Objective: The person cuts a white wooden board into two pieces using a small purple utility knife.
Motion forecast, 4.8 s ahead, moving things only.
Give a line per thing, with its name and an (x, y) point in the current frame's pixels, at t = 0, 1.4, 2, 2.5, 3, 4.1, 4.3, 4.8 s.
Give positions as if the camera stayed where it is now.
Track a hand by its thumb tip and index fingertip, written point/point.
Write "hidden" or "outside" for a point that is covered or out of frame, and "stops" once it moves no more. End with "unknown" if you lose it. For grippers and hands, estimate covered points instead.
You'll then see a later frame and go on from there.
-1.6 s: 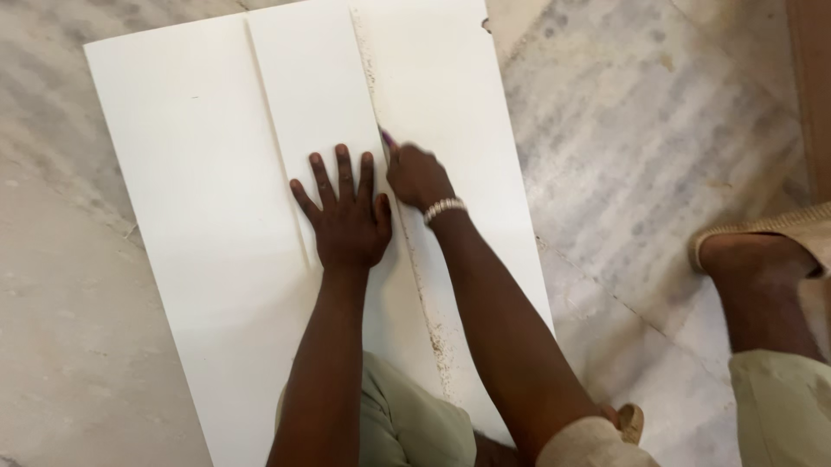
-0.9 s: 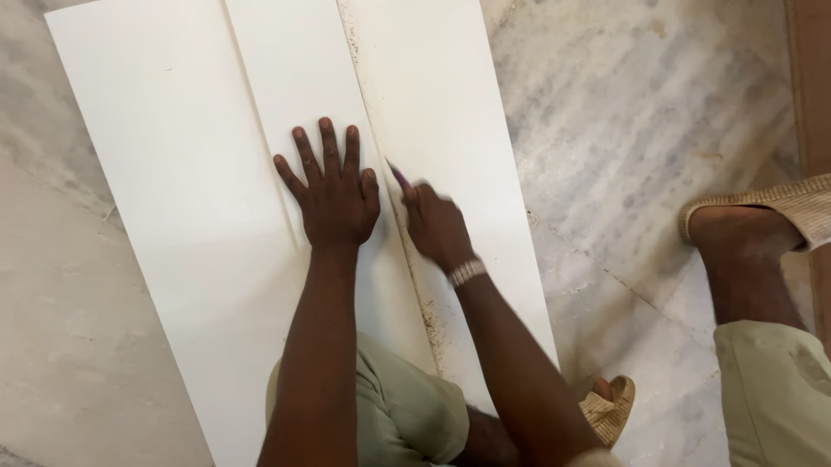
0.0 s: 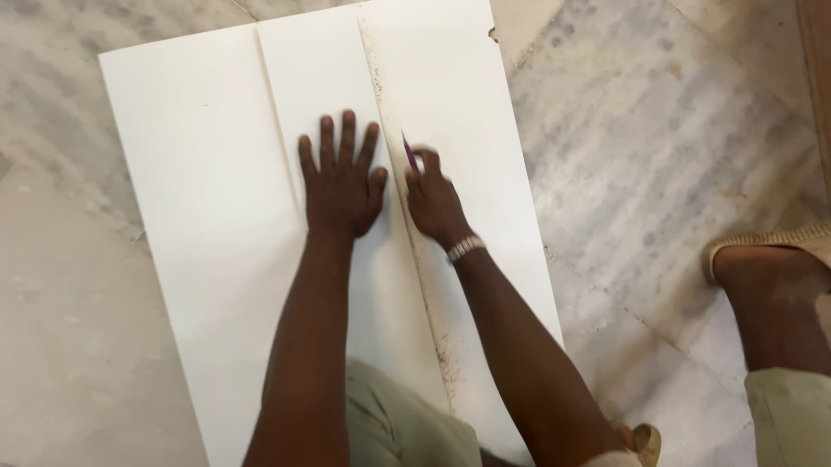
small purple utility knife: (412, 158) (375, 46) (430, 267) (410, 154) (421, 246) (420, 226) (438, 237) (425, 238)
left hand: (381, 167)/(372, 125) (379, 148)/(366, 106) stops
right hand: (409, 170)/(416, 155) (378, 65)/(378, 39) (435, 288)/(437, 265) (410, 174)/(413, 148) (427, 270)/(429, 241) (424, 247)/(427, 225) (445, 255)/(442, 235) (436, 255)/(430, 233)

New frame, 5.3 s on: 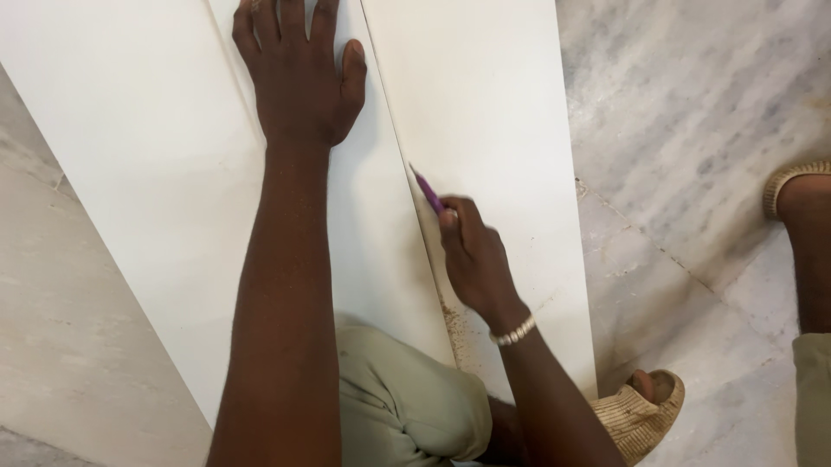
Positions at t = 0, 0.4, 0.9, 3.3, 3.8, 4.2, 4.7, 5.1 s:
small purple utility knife: (431, 197) (481, 135) (480, 51) (513, 110) (502, 81) (434, 62) (363, 13) (398, 141)
right hand: (445, 210)/(439, 210) (487, 153)/(475, 142) (462, 65)/(471, 46) (502, 111)/(505, 94) (487, 106)/(515, 69) (440, 76)/(452, 39) (374, 47)/outside (411, 172)/(407, 118)

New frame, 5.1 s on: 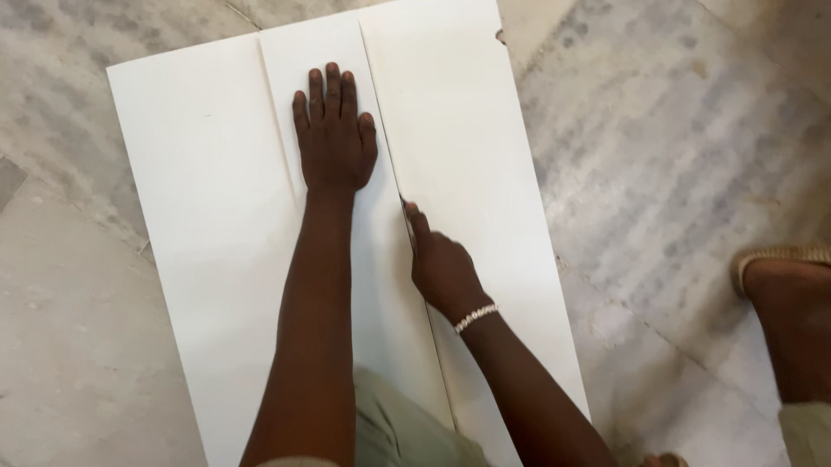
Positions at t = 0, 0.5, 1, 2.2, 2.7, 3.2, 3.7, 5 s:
small purple utility knife: (408, 218) (438, 346) (438, 336) (472, 386) (553, 356) (653, 333) hidden outside
left hand: (364, 113)/(345, 73) (400, 239)/(378, 194) (421, 348)/(398, 244) (475, 418)/(464, 366) (398, 444)/(378, 409) (440, 460)/(419, 408) (449, 454)/(428, 398) outside
right hand: (418, 242)/(415, 201) (445, 372)/(444, 330) (439, 353)/(437, 321) (464, 412)/(462, 388) (531, 374)/(540, 360) (631, 363)/(608, 324) (646, 265)/(644, 234) outside

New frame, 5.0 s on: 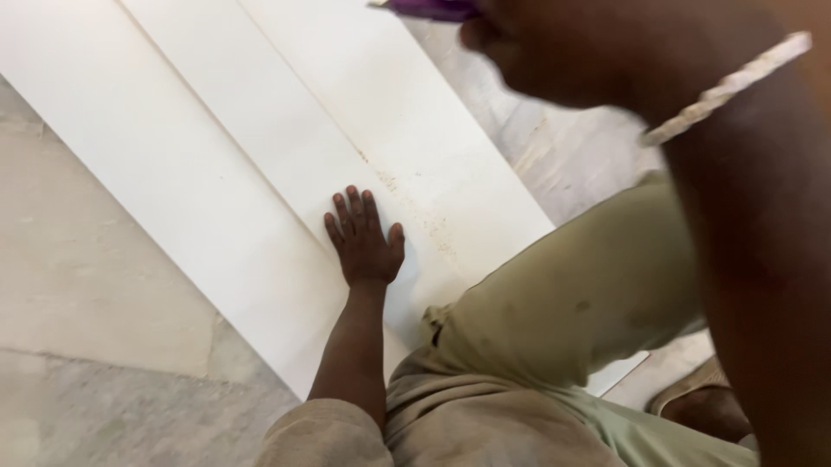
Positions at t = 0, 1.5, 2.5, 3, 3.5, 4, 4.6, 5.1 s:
small purple utility knife: (439, 8) (457, 163) (453, 154) (453, 153) (444, 162) (398, 190) (412, 209) (445, 251)
left hand: (396, 226)/(362, 191) (390, 215)/(365, 184) (391, 208)/(363, 182) (428, 265)/(398, 242) (428, 260)/(398, 238) (426, 260)/(396, 238) (425, 257)/(394, 236) (431, 263)/(399, 242)
right hand: (449, 42)/(466, 28) (451, 198)/(455, 161) (450, 195)/(458, 162) (450, 200)/(460, 167) (441, 182)/(447, 161) (405, 197)/(416, 200) (420, 222)/(429, 220) (447, 256)/(456, 253)

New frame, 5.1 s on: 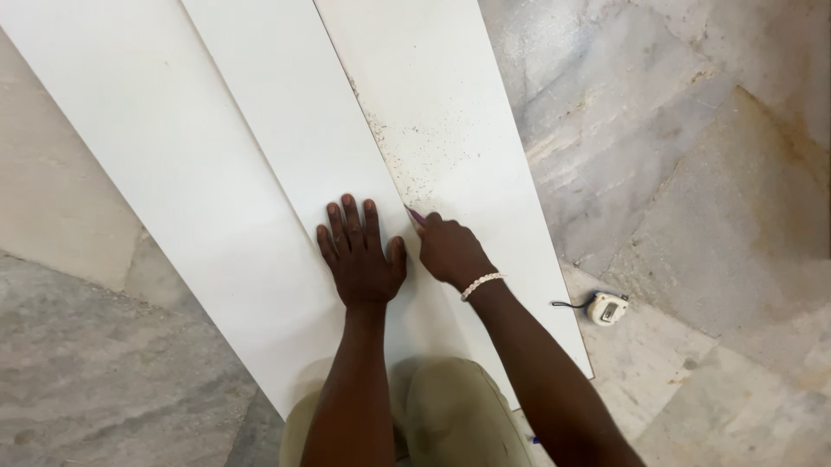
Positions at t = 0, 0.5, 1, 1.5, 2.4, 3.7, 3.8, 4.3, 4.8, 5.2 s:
small purple utility knife: (417, 218) (400, 187) (438, 267) (397, 149) (440, 265) (410, 195) (420, 212) (376, 95) (422, 211) (362, 61)
left hand: (395, 230)/(364, 197) (393, 226)/(362, 191) (393, 228)/(364, 193) (395, 228)/(366, 193) (394, 227)/(365, 191) (378, 167)/(350, 126) stops
right hand: (417, 225)/(429, 223) (408, 202)/(418, 200) (441, 279)/(452, 282) (402, 170)/(411, 169) (444, 276)/(455, 276) (419, 214)/(430, 216) (429, 234)/(438, 232) (381, 115)/(396, 118) (427, 219)/(440, 219) (368, 72)/(381, 89)

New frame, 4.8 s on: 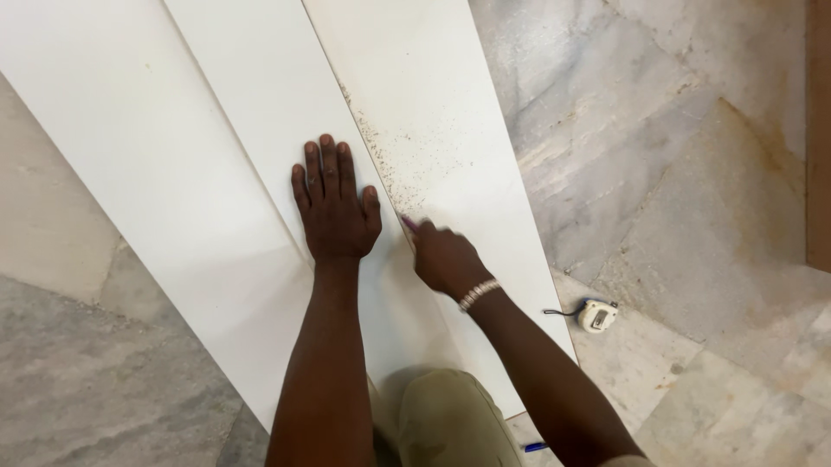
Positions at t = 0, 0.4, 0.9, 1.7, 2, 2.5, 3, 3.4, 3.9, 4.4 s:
small purple utility knife: (410, 226) (348, 76) (380, 163) (336, 62) (392, 185) (449, 245) (486, 202) (479, 200) (340, 68) (366, 122)
right hand: (416, 234)/(429, 234) (354, 87)/(368, 103) (384, 182)/(399, 183) (343, 79)/(358, 90) (395, 199)/(407, 198) (451, 261)/(456, 259) (468, 201)/(476, 199) (476, 209)/(467, 197) (350, 81)/(362, 96) (367, 120)/(382, 126)

